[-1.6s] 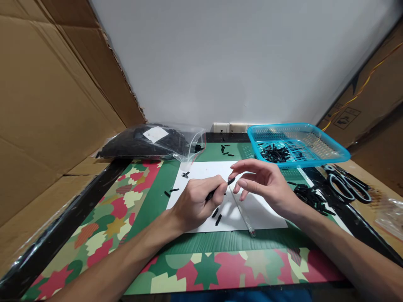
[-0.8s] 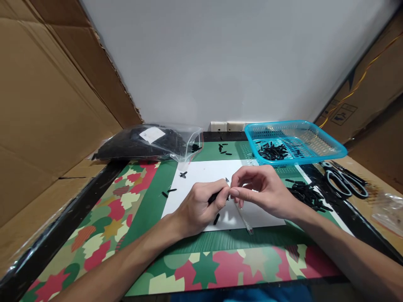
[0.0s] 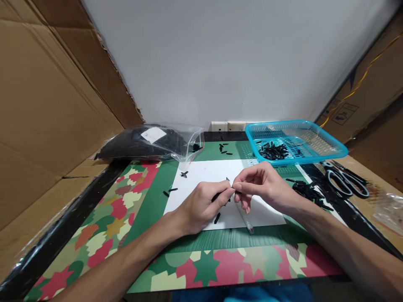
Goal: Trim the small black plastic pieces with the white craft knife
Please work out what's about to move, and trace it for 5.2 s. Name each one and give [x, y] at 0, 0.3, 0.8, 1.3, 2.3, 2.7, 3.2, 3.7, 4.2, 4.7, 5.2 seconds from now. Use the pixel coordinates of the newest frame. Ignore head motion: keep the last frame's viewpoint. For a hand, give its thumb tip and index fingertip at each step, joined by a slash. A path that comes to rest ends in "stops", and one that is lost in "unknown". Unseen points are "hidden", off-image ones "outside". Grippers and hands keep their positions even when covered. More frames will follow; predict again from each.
small black plastic piece: [235, 190] [236, 190] [234, 191] [234, 186] [233, 183] [233, 183] [232, 183] [232, 183] [232, 183] [232, 183] [233, 187]
left hand: [233, 191]/[232, 205] [234, 190]/[232, 207] [234, 191]/[225, 208] [231, 186]/[224, 203] [228, 186]/[227, 203] [228, 187]/[224, 204] [229, 187]/[224, 204] [228, 183]/[223, 206] [229, 182]/[222, 205] [229, 184]/[221, 206] [231, 188]/[227, 209]
right hand: [234, 191]/[234, 193] [234, 187]/[234, 187] [234, 198]/[234, 197] [237, 177]/[240, 179] [237, 188]/[235, 181] [237, 187]/[235, 181] [235, 183]/[234, 184] [235, 186]/[235, 186] [237, 180]/[233, 187] [235, 181]/[234, 190] [239, 185]/[236, 191]

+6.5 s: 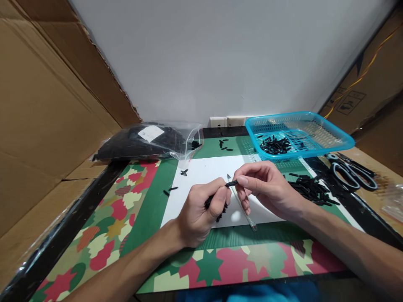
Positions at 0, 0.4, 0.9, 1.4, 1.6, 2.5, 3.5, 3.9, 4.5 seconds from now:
handful of black plastic pieces: [209, 202] [209, 201] [210, 201] [210, 202] [210, 201] [215, 210] [197, 183] [208, 192] [211, 198]
small black plastic piece: hidden hidden hidden hidden hidden hidden [215, 210] [234, 175] [230, 179]
left hand: [227, 188]/[221, 210] [227, 187]/[222, 209] [228, 187]/[223, 209] [229, 187]/[223, 209] [228, 187]/[222, 210] [224, 184]/[221, 208] [205, 151]/[200, 174] [225, 166]/[222, 186] [229, 173]/[223, 199]
right hand: [237, 180]/[235, 186] [238, 179]/[237, 185] [236, 177]/[238, 187] [236, 177]/[238, 188] [235, 179]/[237, 187] [237, 185]/[236, 185] [217, 206]/[215, 210] [236, 179]/[239, 180] [235, 184]/[234, 179]

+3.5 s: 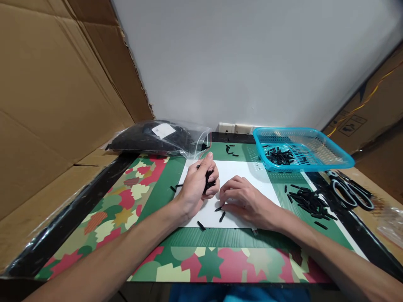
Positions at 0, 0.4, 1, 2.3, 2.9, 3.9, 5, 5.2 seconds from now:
handful of black plastic pieces: [208, 180] [218, 190] [221, 195] [221, 190] [221, 192] stops
small black plastic piece: [219, 209] [243, 177] [240, 180] stops
left hand: [219, 151]/[211, 172] [236, 167]/[230, 186] [240, 174]/[232, 198] [242, 178]/[228, 198] [240, 174]/[226, 196] [236, 173]/[226, 197] [236, 176]/[226, 197] [237, 176]/[225, 197]
right hand: [222, 205]/[220, 209] [246, 181]/[248, 182] [245, 184]/[244, 180] [244, 186]/[245, 182] [244, 184]/[243, 181] [244, 184]/[244, 181] [242, 186]/[243, 182] [243, 183]/[242, 183]

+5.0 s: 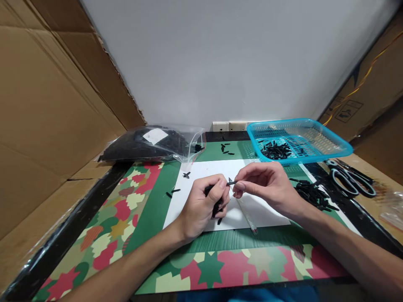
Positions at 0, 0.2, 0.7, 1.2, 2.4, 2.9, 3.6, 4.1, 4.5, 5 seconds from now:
handful of black plastic pieces: [214, 200] [213, 200] [213, 200] [213, 200] [199, 190] [224, 214] [204, 185] [203, 184] [210, 187] [214, 192]
small black plastic piece: [231, 183] [231, 183] [231, 183] [231, 185] [245, 165] [218, 186] hidden hidden hidden hidden
small black plastic piece: [220, 221] [220, 221] [220, 221] [220, 221] [220, 221] [220, 221] [220, 221] [223, 204] [232, 177] [233, 178]
left hand: [228, 178]/[220, 201] [229, 178]/[219, 201] [229, 178]/[219, 200] [229, 177]/[220, 200] [206, 159]/[201, 181] [251, 206]/[225, 231] [222, 167]/[213, 195] [218, 165]/[219, 192] [228, 171]/[223, 193] [232, 176]/[230, 191]
right hand: [235, 188]/[236, 184] [235, 185]/[235, 185] [236, 188]/[236, 187] [236, 190]/[236, 188] [252, 165]/[251, 169] [225, 188]/[223, 189] [260, 195]/[258, 199] [225, 204]/[222, 208] [234, 177]/[235, 180] [237, 177]/[236, 176]

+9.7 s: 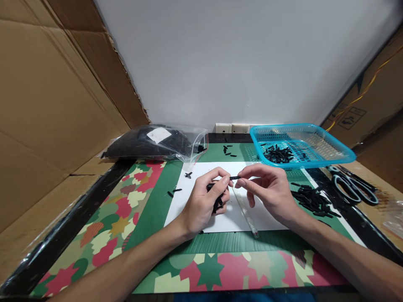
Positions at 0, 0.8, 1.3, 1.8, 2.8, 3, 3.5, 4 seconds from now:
handful of black plastic pieces: [215, 197] [216, 197] [212, 194] [213, 194] [201, 190] [201, 191] [201, 186] [207, 196]
small black plastic piece: [234, 178] [236, 174] [236, 169] [263, 147] hidden hidden hidden hidden
small black plastic piece: [201, 232] [201, 232] [201, 232] [201, 232] [193, 246] [195, 243] [190, 243] [237, 180]
left hand: [232, 175]/[230, 187] [233, 175]/[232, 188] [232, 172]/[231, 191] [227, 168]/[227, 191] [210, 161]/[203, 183] [211, 162]/[204, 182] [211, 162]/[204, 180] [222, 164]/[211, 190]
right hand: [238, 182]/[239, 180] [239, 176]/[240, 175] [242, 173]/[243, 171] [268, 147]/[265, 150] [201, 234]/[201, 242] [200, 233]/[205, 241] [197, 236]/[197, 238] [241, 181]/[239, 182]

